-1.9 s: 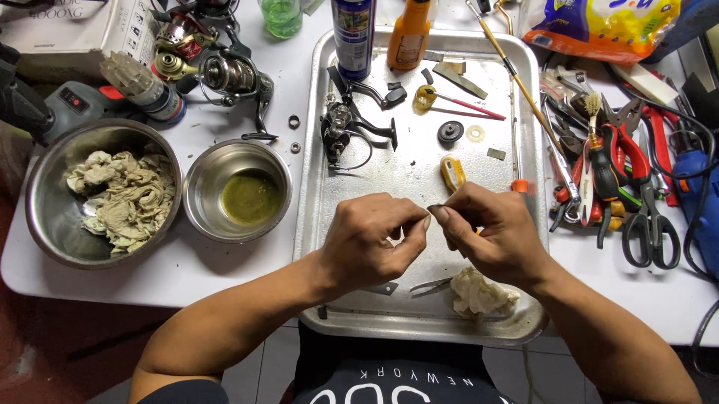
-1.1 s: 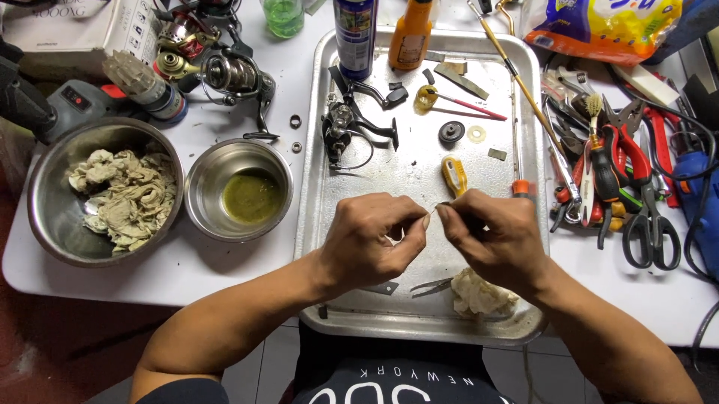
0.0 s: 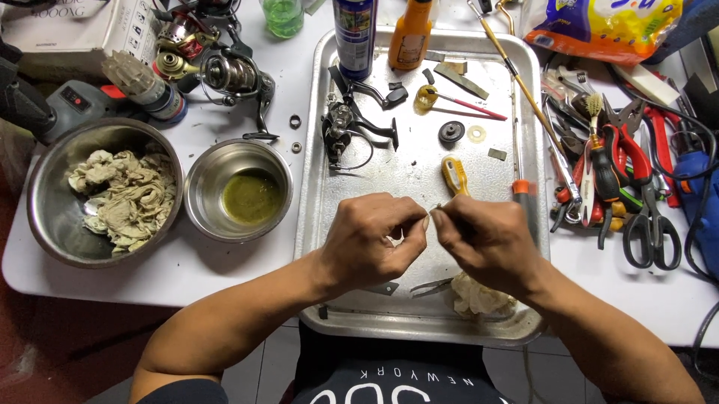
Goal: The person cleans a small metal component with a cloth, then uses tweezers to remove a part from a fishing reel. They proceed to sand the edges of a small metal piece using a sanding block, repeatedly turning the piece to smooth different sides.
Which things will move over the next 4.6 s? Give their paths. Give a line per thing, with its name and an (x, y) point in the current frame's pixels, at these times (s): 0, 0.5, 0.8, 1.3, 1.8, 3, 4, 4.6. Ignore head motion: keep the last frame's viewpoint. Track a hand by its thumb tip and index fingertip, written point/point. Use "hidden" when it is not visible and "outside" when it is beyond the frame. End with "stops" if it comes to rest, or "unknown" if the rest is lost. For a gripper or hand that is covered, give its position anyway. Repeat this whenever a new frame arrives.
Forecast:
left hand: (424, 221)/(426, 230) (422, 220)/(424, 229) (424, 219)/(423, 229) (424, 219)/(424, 228) (424, 219)/(424, 229) (427, 216)/(432, 224) (418, 202)/(415, 221) (425, 204)/(421, 221)
right hand: (437, 215)/(442, 230) (436, 216)/(443, 231) (442, 213)/(448, 228) (433, 217)/(438, 232) (437, 218)/(443, 233) (450, 213)/(446, 205) (446, 215)/(438, 205) (437, 220)/(429, 229)

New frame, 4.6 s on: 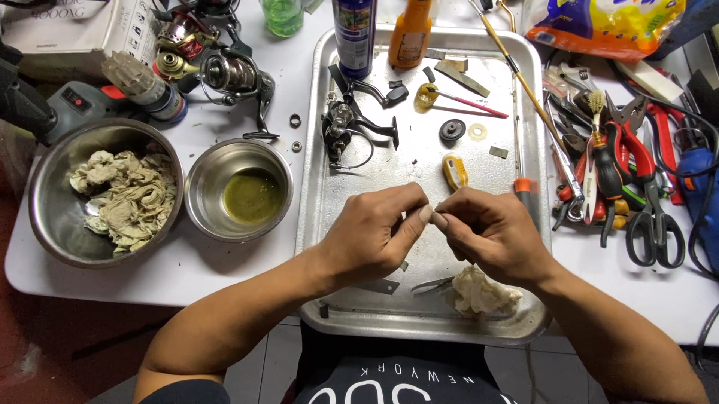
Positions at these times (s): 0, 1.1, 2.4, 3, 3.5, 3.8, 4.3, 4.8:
right hand: (438, 219)/(430, 228) (433, 224)/(438, 242) (444, 221)/(446, 238) (437, 220)/(444, 237) (434, 225)/(440, 236) (438, 225)/(442, 234) (437, 218)/(444, 233) (434, 223)/(444, 239)

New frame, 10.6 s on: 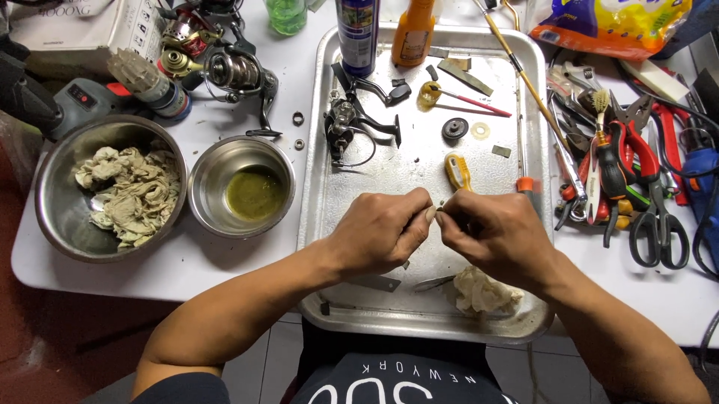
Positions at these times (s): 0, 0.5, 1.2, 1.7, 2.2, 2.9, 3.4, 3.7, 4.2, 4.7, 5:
left hand: (429, 212)/(427, 220) (421, 199)/(421, 214) (430, 209)/(420, 222) (428, 199)/(418, 226) (429, 209)/(436, 229) (430, 207)/(422, 218) (433, 214)/(423, 224) stops
right hand: (442, 219)/(449, 229) (450, 208)/(453, 225) (434, 216)/(440, 227) (451, 210)/(444, 212) (453, 207)/(447, 204) (442, 207)/(437, 211) (443, 211)/(443, 224) stops

